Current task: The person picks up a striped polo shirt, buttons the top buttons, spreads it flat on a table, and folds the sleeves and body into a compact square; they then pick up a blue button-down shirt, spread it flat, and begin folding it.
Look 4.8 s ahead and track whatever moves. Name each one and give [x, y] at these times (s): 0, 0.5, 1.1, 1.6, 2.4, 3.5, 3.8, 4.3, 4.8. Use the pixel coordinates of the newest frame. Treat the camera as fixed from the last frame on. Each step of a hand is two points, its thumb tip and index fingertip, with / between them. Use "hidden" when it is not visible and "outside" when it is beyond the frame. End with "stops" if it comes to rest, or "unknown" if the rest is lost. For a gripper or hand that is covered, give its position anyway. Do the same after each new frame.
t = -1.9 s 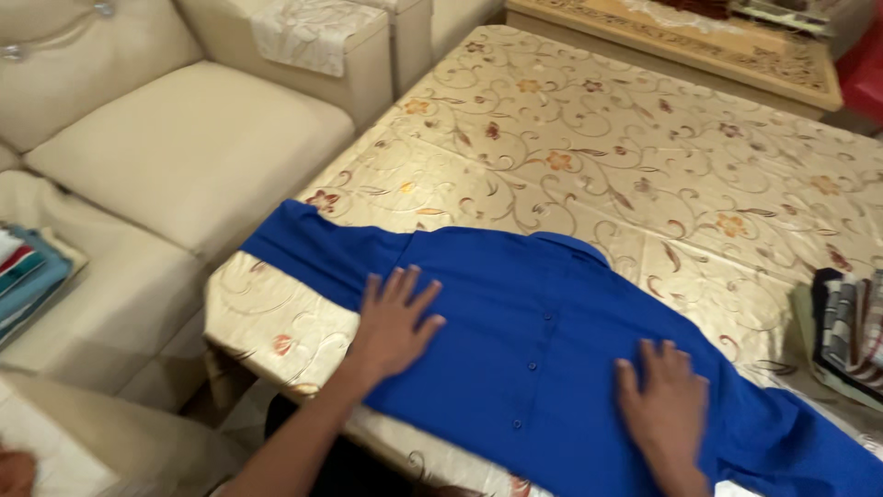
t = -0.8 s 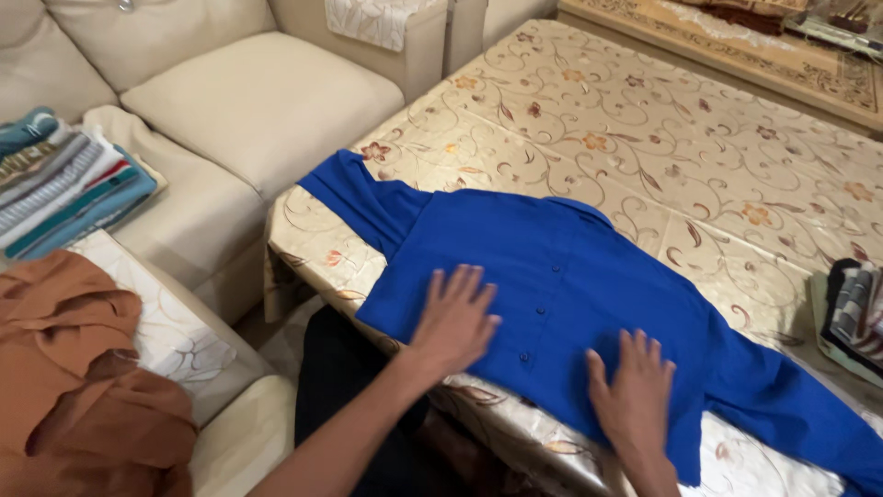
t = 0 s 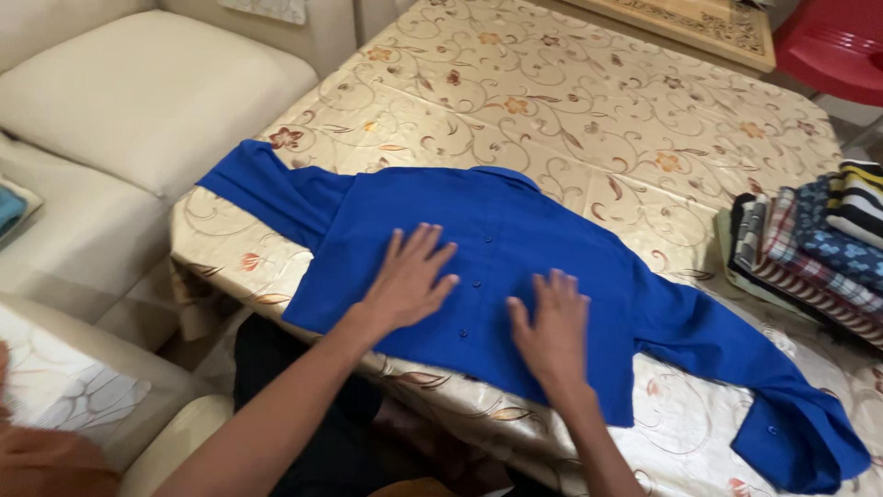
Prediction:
blue button-down shirt: [480, 273] [480, 273] [480, 273] [498, 212] [496, 235] [492, 235] [489, 240] [489, 236] [492, 256]
left hand: [449, 281]/[447, 247] [423, 225]/[413, 187] [451, 170]/[447, 148] [374, 200]/[356, 205] [414, 236]/[406, 221] [419, 174]/[412, 146] [416, 180]/[407, 162] [423, 141]/[417, 142] [476, 188]/[472, 160]
right hand: [514, 302]/[543, 278] [581, 279]/[610, 256] [580, 218]/[601, 200] [626, 260]/[645, 265] [581, 289]/[595, 273] [574, 198]/[585, 185] [571, 202]/[583, 193] [584, 178]/[590, 178] [516, 189]/[529, 167]

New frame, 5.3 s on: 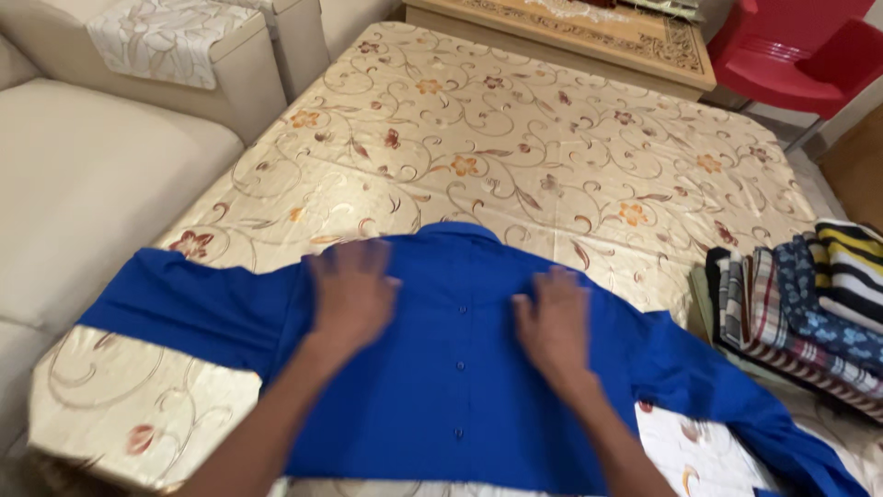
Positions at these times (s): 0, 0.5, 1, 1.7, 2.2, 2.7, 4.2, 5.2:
blue button-down shirt: [461, 355] [461, 355] [461, 355] [461, 355] [466, 351] [460, 362] [453, 345] [480, 371]
left hand: [397, 288]/[384, 249] [340, 349]/[327, 303] [447, 426]/[440, 372] [302, 423]/[296, 402] [147, 301]/[143, 345] [287, 348]/[281, 331] [304, 369]/[293, 330] [321, 398]/[329, 390]
right hand: [520, 302]/[540, 278] [608, 366]/[629, 338] [514, 413]/[533, 372] [381, 405]/[395, 365] [301, 349]/[323, 309] [342, 320]/[354, 295] [505, 266]/[474, 257] [632, 345]/[616, 327]

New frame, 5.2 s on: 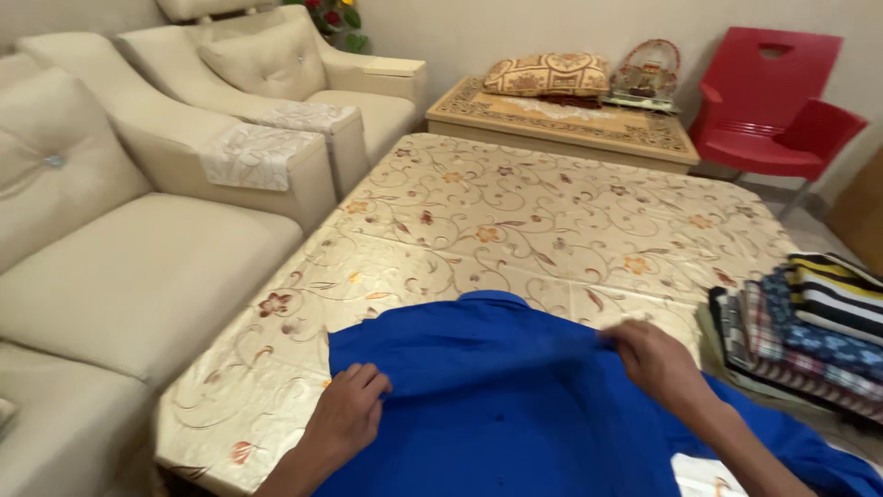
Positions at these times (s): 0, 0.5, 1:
blue button-down shirt: [499, 414] [488, 408] [482, 408]
left hand: [375, 405]/[382, 397] [399, 381]/[388, 376] [410, 355]/[412, 335]
right hand: [615, 357]/[601, 344] [582, 382]/[590, 365] [635, 398]/[639, 395]

